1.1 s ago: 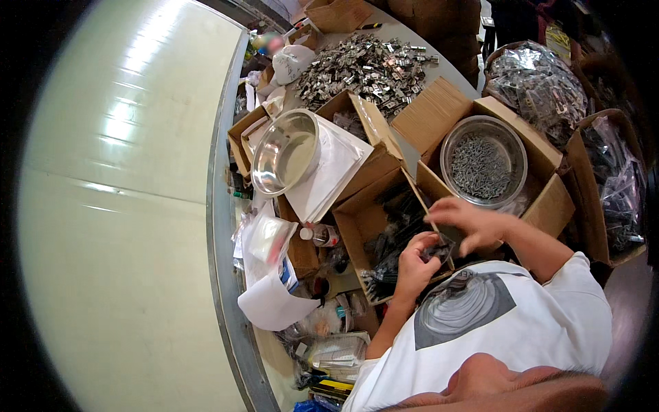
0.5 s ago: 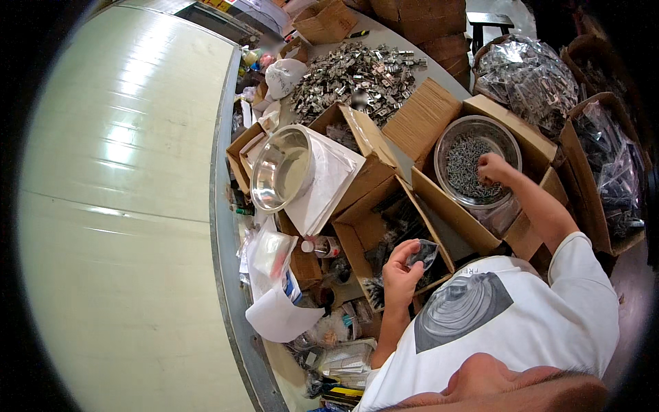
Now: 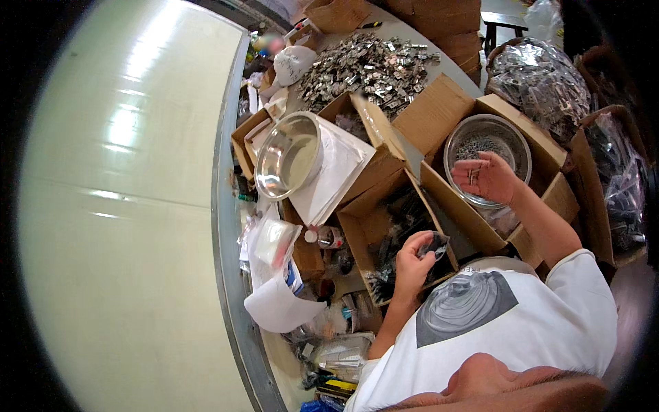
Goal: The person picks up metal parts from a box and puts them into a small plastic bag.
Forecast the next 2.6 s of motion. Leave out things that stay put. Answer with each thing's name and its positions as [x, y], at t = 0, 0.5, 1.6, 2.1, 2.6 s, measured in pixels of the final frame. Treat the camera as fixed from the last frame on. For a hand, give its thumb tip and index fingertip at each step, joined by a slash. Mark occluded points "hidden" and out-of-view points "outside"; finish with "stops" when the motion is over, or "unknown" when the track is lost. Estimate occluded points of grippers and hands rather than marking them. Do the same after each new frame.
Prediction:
left hand: [431, 253]/[432, 234] [431, 251]/[427, 231] [428, 251]/[427, 234] [426, 254]/[426, 234] [414, 245]/[412, 238]
right hand: [480, 154]/[459, 167] [457, 192]/[451, 186] [484, 157]/[473, 160] [432, 249]/[428, 243] [446, 238]/[446, 229]

